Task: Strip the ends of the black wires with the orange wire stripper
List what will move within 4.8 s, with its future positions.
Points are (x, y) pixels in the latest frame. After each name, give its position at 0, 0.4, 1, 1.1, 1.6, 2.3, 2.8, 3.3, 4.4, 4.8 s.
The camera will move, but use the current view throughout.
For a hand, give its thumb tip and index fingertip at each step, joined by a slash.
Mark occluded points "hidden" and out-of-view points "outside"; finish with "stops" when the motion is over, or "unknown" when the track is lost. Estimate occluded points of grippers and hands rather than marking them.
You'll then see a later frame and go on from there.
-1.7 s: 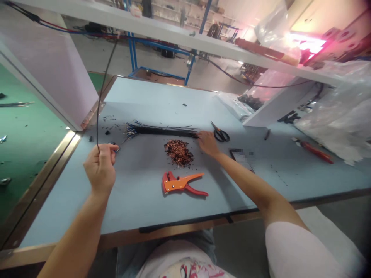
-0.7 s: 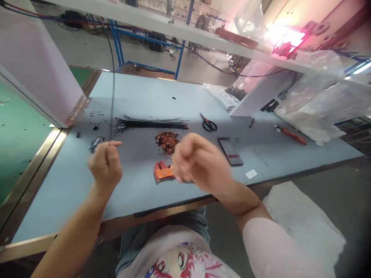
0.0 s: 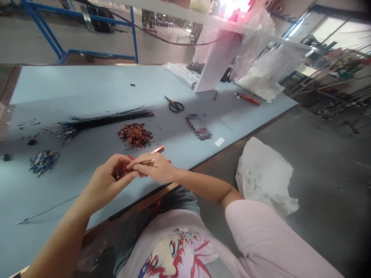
orange wire stripper: (145, 160) (146, 163) (157, 138) (162, 131) (151, 136) (152, 155) (154, 155) (154, 154) (159, 142) (160, 141)
single black wire with blue terminal: (77, 196) (52, 189) (46, 195) (50, 192) (69, 184) (74, 176) (75, 179) (75, 181) (85, 179) (89, 180)
left hand: (137, 172)/(133, 166) (101, 156)/(103, 153) (80, 152)/(83, 151) (85, 152)/(88, 150) (110, 151)/(113, 149) (122, 153)/(126, 153) (123, 154)/(128, 157) (125, 156)/(129, 158) (142, 162)/(142, 167) (140, 162)/(141, 165)
right hand: (131, 166)/(127, 169) (148, 166)/(147, 156) (155, 149)/(158, 139) (158, 145)/(160, 139) (148, 151)/(140, 144) (144, 162)/(144, 165) (143, 163)/(147, 167) (142, 165)/(152, 167) (144, 156)/(149, 152) (148, 156)/(151, 151)

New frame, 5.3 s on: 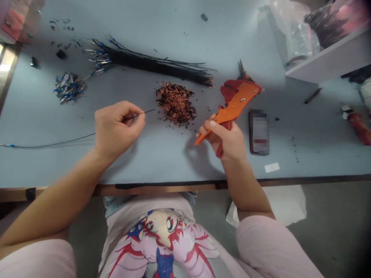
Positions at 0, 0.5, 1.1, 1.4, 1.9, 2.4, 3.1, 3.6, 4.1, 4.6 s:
orange wire stripper: (233, 110) (204, 119) (187, 136) (187, 139) (187, 140) (187, 142) (187, 142) (187, 141) (188, 144) (187, 144)
single black wire with blue terminal: (78, 139) (87, 141) (96, 143) (97, 143) (97, 142) (95, 142) (96, 142) (103, 146) (105, 149) (104, 149)
left hand: (143, 118)/(144, 121) (153, 128)/(155, 130) (155, 125)/(154, 125) (157, 127)/(158, 127) (158, 130)/(161, 130) (158, 130)/(160, 130) (158, 131)/(160, 132) (167, 139)/(168, 141) (172, 145)/(178, 146) (172, 145)/(177, 146)
right hand: (207, 123)/(212, 120) (193, 136)/(192, 124) (181, 153)/(175, 146) (183, 158)/(176, 150) (181, 159)/(176, 153) (181, 159)/(176, 155) (179, 159)/(178, 155) (183, 157)/(175, 152) (187, 159)/(178, 159) (189, 159)/(179, 159)

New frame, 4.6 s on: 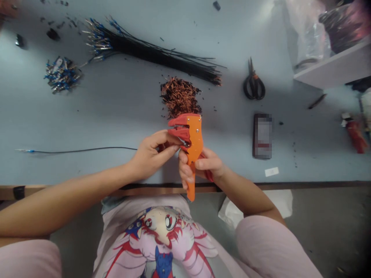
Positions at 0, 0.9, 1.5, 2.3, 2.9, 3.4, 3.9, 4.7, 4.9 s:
orange wire stripper: (195, 147) (195, 147) (193, 142) (213, 122) (223, 121) (198, 138) (195, 138) (193, 143) (195, 142)
single black wire with blue terminal: (103, 148) (102, 148) (97, 150) (79, 139) (70, 136) (82, 133) (65, 132) (80, 126) (83, 127)
left hand: (177, 146)/(183, 148) (178, 149)/(184, 150) (174, 143)/(180, 144) (152, 128)/(148, 92) (140, 98)/(143, 102) (156, 121)/(160, 121) (150, 117)/(156, 119) (160, 127)/(165, 128) (160, 127)/(165, 128)
right hand: (196, 164)/(185, 163) (190, 162)/(188, 165) (185, 150)/(190, 162) (214, 145)/(202, 123) (217, 151)/(209, 119) (189, 164)/(189, 142) (192, 156)/(184, 143) (189, 159)/(181, 148) (190, 159)/(182, 147)

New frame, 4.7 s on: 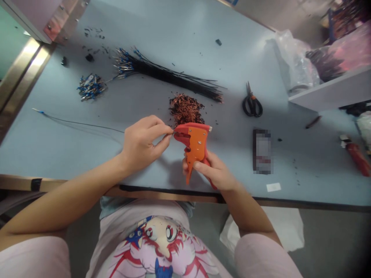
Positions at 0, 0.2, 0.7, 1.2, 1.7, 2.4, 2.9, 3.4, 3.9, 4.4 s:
orange wire stripper: (197, 150) (198, 149) (199, 150) (200, 150) (200, 152) (202, 155) (201, 155) (198, 153) (203, 148) (202, 143)
single black wire with blue terminal: (106, 127) (108, 128) (110, 128) (112, 132) (112, 128) (111, 123) (110, 127) (108, 129) (107, 128) (105, 125)
left hand: (169, 133)/(173, 135) (169, 133)/(173, 135) (170, 134)/(173, 137) (170, 136)/(172, 138) (171, 137)/(174, 140) (170, 141)/(173, 144) (170, 142)/(172, 145) (167, 139)/(171, 142) (166, 135)/(170, 139) (165, 133)/(170, 136)
right hand: (193, 164)/(186, 155) (194, 163)/(186, 153) (194, 164)/(187, 162) (197, 166)/(187, 164) (197, 171)/(187, 163) (194, 176)/(188, 168) (195, 173)/(188, 168) (188, 172)/(188, 170) (196, 165)/(192, 161) (198, 162)/(195, 148)

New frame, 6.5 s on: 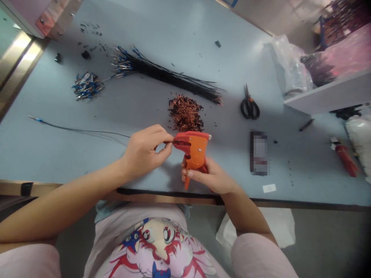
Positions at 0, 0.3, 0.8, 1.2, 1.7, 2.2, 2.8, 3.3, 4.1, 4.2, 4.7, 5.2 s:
orange wire stripper: (196, 157) (196, 157) (197, 157) (203, 147) (214, 144) (226, 139) (209, 137) (197, 152) (197, 153) stops
left hand: (170, 141)/(174, 144) (170, 141)/(173, 143) (169, 143)/(172, 147) (167, 137)/(171, 140) (174, 150)/(177, 153) (169, 141)/(169, 146) (166, 133)/(167, 136) (167, 134)/(169, 138) (168, 138)/(171, 142) stops
right hand: (186, 173)/(183, 168) (186, 172)/(185, 170) (184, 169)/(191, 179) (195, 161)/(188, 155) (191, 159)/(196, 149) (201, 149)/(205, 145) (202, 162)/(196, 138) (193, 166)/(183, 162) (191, 166)/(185, 166) (190, 167)/(185, 166) (188, 166)/(184, 167) (188, 164)/(185, 167)

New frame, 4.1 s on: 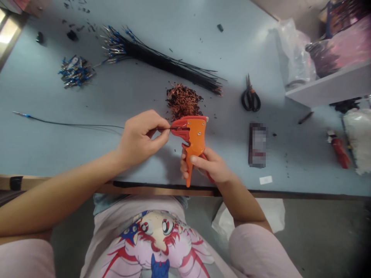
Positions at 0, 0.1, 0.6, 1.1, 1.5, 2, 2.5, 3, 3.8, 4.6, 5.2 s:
orange wire stripper: (196, 144) (196, 144) (195, 145) (193, 145) (193, 144) (210, 139) (204, 132) (167, 161) (181, 164) stops
single black wire with blue terminal: (99, 125) (98, 125) (96, 125) (95, 125) (95, 127) (87, 124) (79, 126) (62, 128) (117, 135) (127, 136) (106, 128)
left hand: (166, 129)/(169, 134) (166, 129)/(169, 134) (165, 129)/(168, 133) (164, 130)/(167, 135) (165, 130)/(167, 136) (160, 122)/(163, 125) (155, 114)/(156, 116) (138, 92)/(136, 93) (178, 142)/(177, 142) (186, 152)/(181, 154) (172, 130)/(174, 132)
right hand: (189, 158)/(184, 158) (189, 159)/(183, 159) (187, 159)/(183, 159) (187, 156)/(183, 160) (183, 156)/(191, 161) (205, 159)/(195, 148) (200, 149)/(190, 137) (166, 171)/(168, 155) (192, 147)/(191, 138) (195, 151)/(193, 155) (200, 131)/(197, 129)

